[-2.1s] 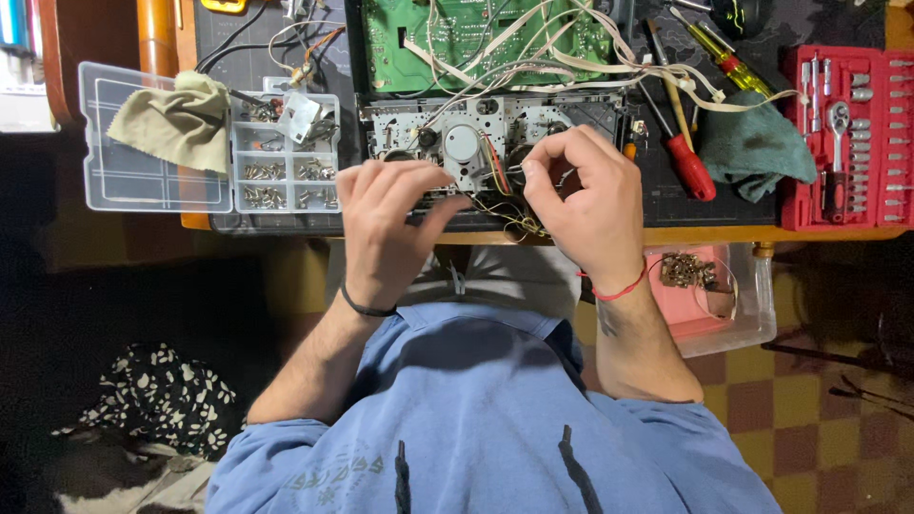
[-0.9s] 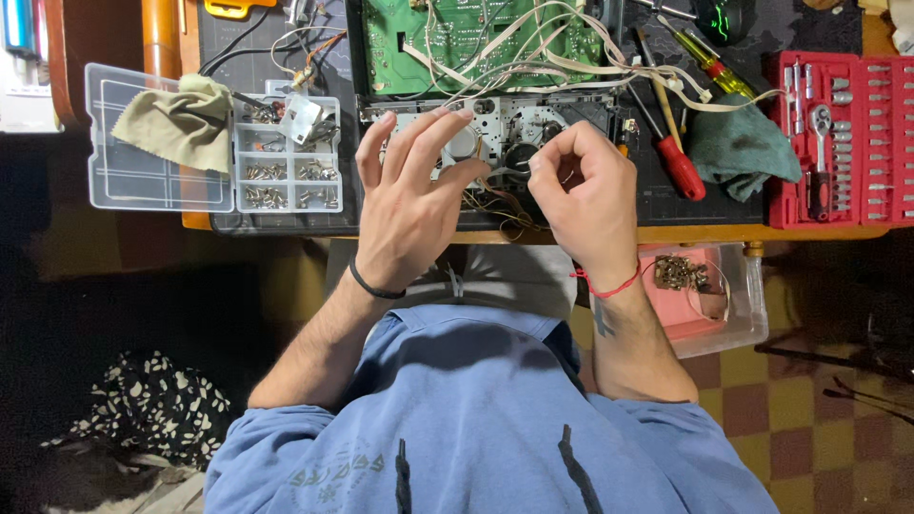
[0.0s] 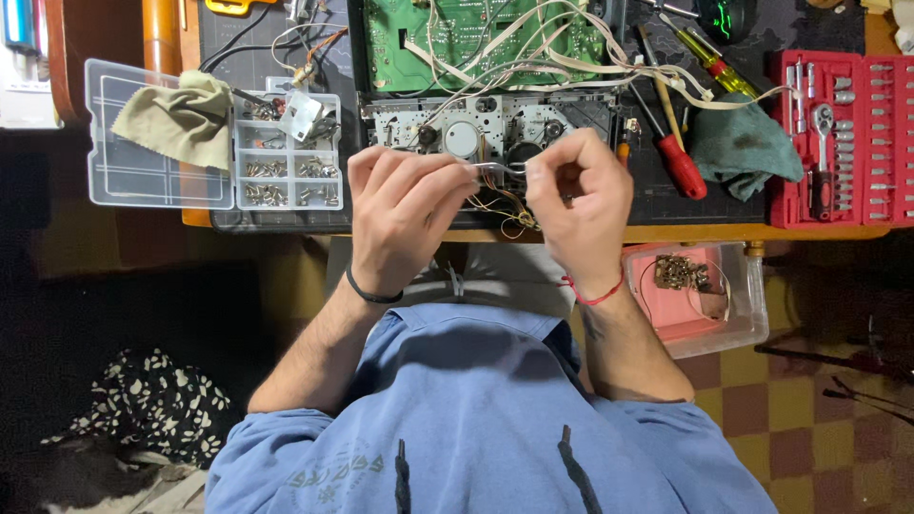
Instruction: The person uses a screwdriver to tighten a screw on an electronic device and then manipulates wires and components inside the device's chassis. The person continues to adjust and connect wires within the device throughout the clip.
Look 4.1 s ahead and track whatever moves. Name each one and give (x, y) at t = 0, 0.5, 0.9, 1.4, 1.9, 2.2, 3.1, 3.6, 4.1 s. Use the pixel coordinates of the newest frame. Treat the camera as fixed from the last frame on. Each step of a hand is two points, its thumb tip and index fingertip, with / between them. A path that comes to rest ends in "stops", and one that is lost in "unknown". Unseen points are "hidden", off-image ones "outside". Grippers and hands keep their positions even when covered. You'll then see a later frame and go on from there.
thin pale grey rubber drive belt: (497, 167) (468, 198) (471, 200) (477, 202) (470, 202) (478, 202) (480, 203) (480, 203) (455, 193)
left hand: (472, 177)/(475, 167) (429, 167)/(436, 168) (444, 167)/(448, 168) (452, 166)/(454, 168) (437, 168)/(445, 167) (451, 167)/(452, 170) (454, 170)/(456, 172) (451, 181)/(453, 183) (420, 170)/(423, 172)
right hand: (534, 160)/(540, 170) (493, 190)/(492, 193) (510, 186)/(506, 188) stops

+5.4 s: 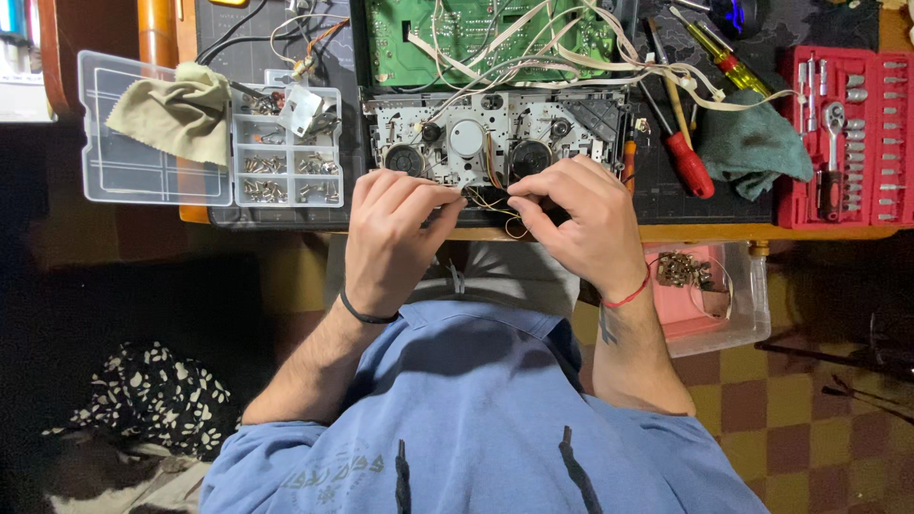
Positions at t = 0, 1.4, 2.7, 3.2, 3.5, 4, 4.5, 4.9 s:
thin pale grey rubber drive belt: (478, 198) (497, 181) (480, 180) (479, 186) (479, 186) (489, 178) stops
left hand: (458, 194)/(454, 196) (452, 196)/(476, 187) (459, 188)/(469, 173) (464, 195)/(463, 191) stops
right hand: (517, 189)/(511, 190) (529, 168)/(526, 165) (499, 177)/(497, 174) (499, 177)/(499, 177) (498, 176)/(501, 176) (529, 152)/(522, 148) (527, 156)/(520, 152) (523, 156)/(517, 153)

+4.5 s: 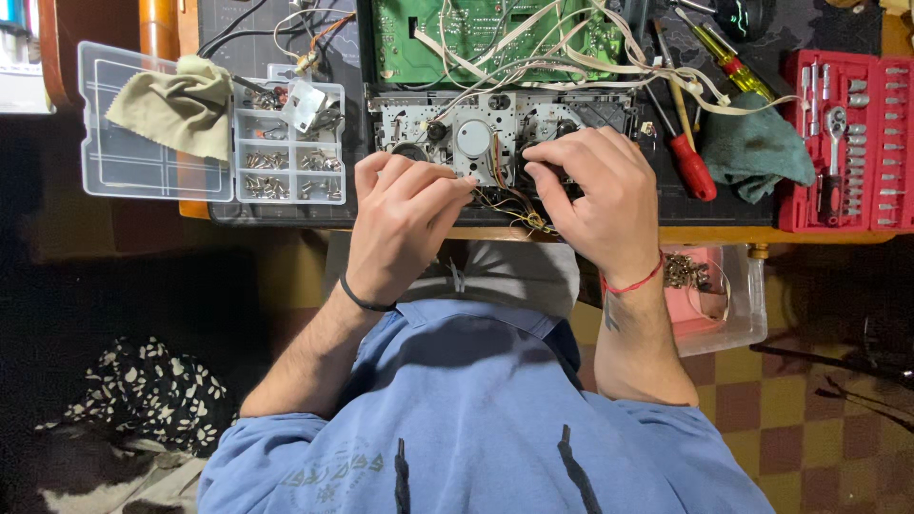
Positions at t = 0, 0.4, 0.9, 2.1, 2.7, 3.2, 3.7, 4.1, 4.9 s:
thin pale grey rubber drive belt: (497, 177) (496, 177) (498, 179) (476, 192) (485, 185) (483, 168) (475, 175) (470, 189) (465, 189)
left hand: (468, 187)/(472, 184) (471, 188)/(472, 187) (469, 193)/(471, 184) (460, 191)/(473, 199) (472, 195)/(485, 204) (478, 184)/(474, 169) (468, 184)/(464, 177) (454, 189)/(462, 185) (448, 192)/(455, 189)
right hand: (534, 156)/(527, 152) (530, 157)/(524, 154) (537, 159)/(531, 157) (466, 208)/(471, 181) (487, 191)/(487, 184) (481, 185)/(487, 185) (482, 189)/(486, 185) (544, 161)/(543, 155) (522, 164)/(520, 160)

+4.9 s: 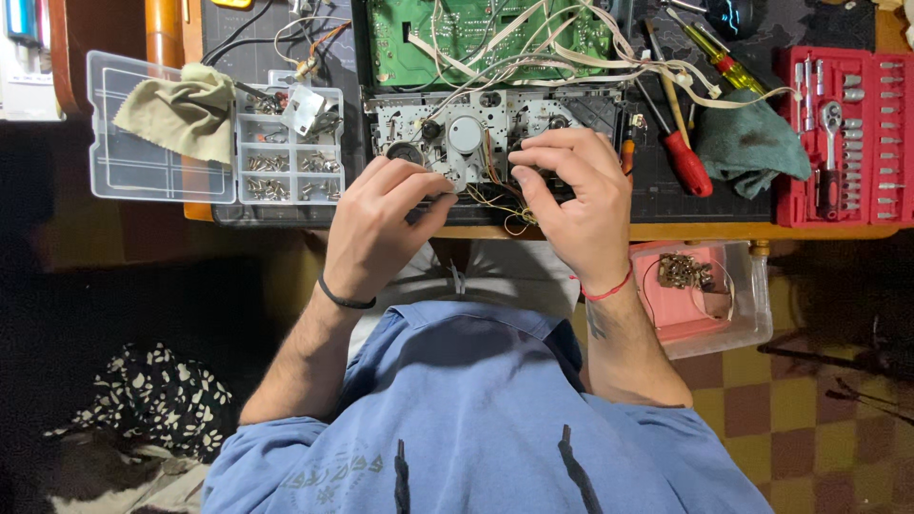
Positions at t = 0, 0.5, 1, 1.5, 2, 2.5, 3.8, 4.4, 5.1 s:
thin pale grey rubber drive belt: (460, 187) (463, 185) (476, 192) (481, 193) (485, 177) (470, 171) (471, 177) (458, 181) (460, 184)
left hand: (444, 191)/(450, 187) (450, 192)/(453, 186) (460, 205)/(464, 200) (464, 207)/(468, 202) (462, 199)/(465, 196) (452, 192)/(456, 189) (454, 178)/(459, 180) (441, 186)/(447, 184) (447, 186)/(450, 185)
right hand: (515, 161)/(513, 157) (497, 179)/(519, 175) (502, 177)/(498, 169) (496, 180)/(493, 173) (496, 172)/(494, 148) (480, 163)/(475, 149) (501, 183)/(499, 136) (487, 185)/(496, 150) (505, 182)/(507, 158)

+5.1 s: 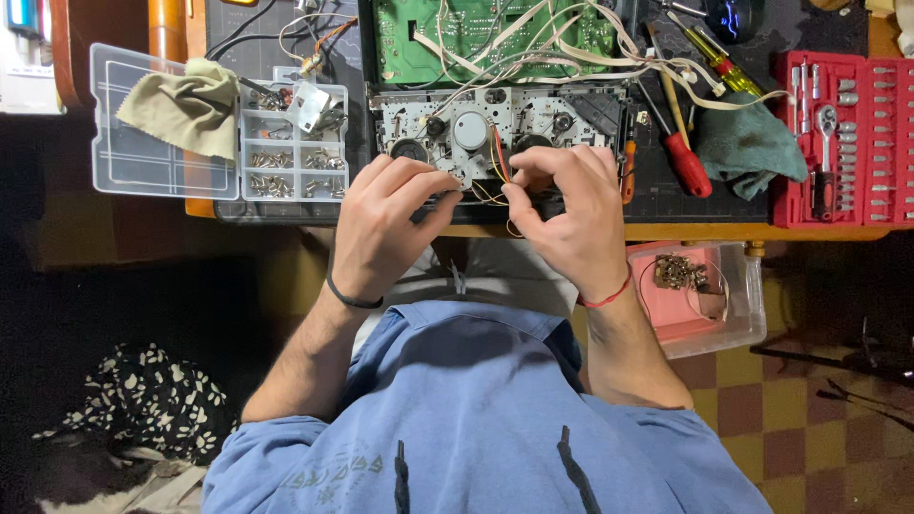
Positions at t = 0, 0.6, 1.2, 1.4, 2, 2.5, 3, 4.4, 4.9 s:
thin pale grey rubber drive belt: (467, 183) (485, 178) (493, 174) (491, 173) (492, 173) (494, 164) (485, 160) (517, 168) (521, 168)
left hand: (454, 185)/(457, 184) (472, 179)/(476, 178) (477, 180)/(477, 184) (477, 182)/(479, 184) (475, 179)/(478, 181) (474, 175)/(477, 177) (459, 173)/(459, 174) (472, 190)/(479, 187) (471, 187)/(475, 189)
right hand: (512, 181)/(514, 157) (523, 168)/(524, 149) (512, 156)/(517, 156) (509, 150)/(510, 155) (511, 152)/(514, 156) (514, 150)/(522, 151) (508, 156)/(513, 151) (543, 168)/(547, 161) (546, 168)/(548, 162)

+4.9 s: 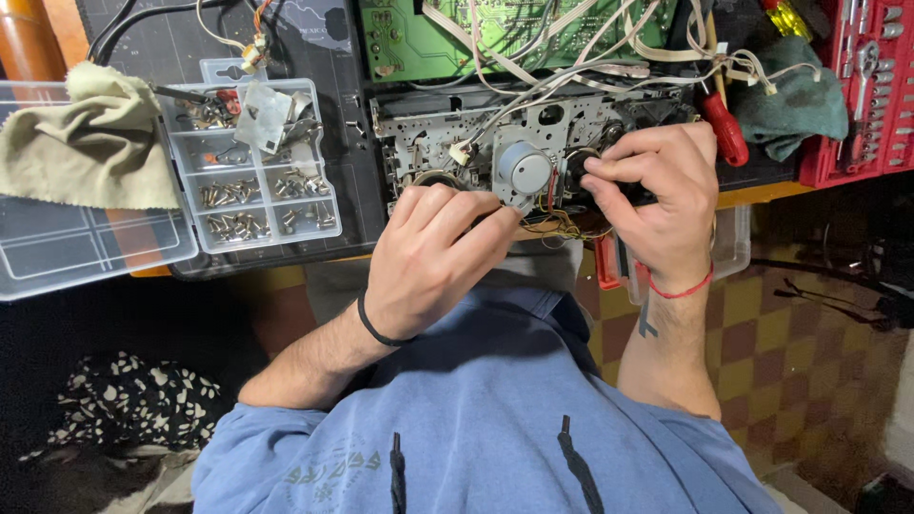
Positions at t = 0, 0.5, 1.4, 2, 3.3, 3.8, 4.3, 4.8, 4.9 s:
thin pale grey rubber drive belt: (560, 180) (573, 159) stops
left hand: (507, 219)/(511, 220) (511, 220)/(516, 218) (520, 220)/(518, 220) (509, 211)/(514, 215) stops

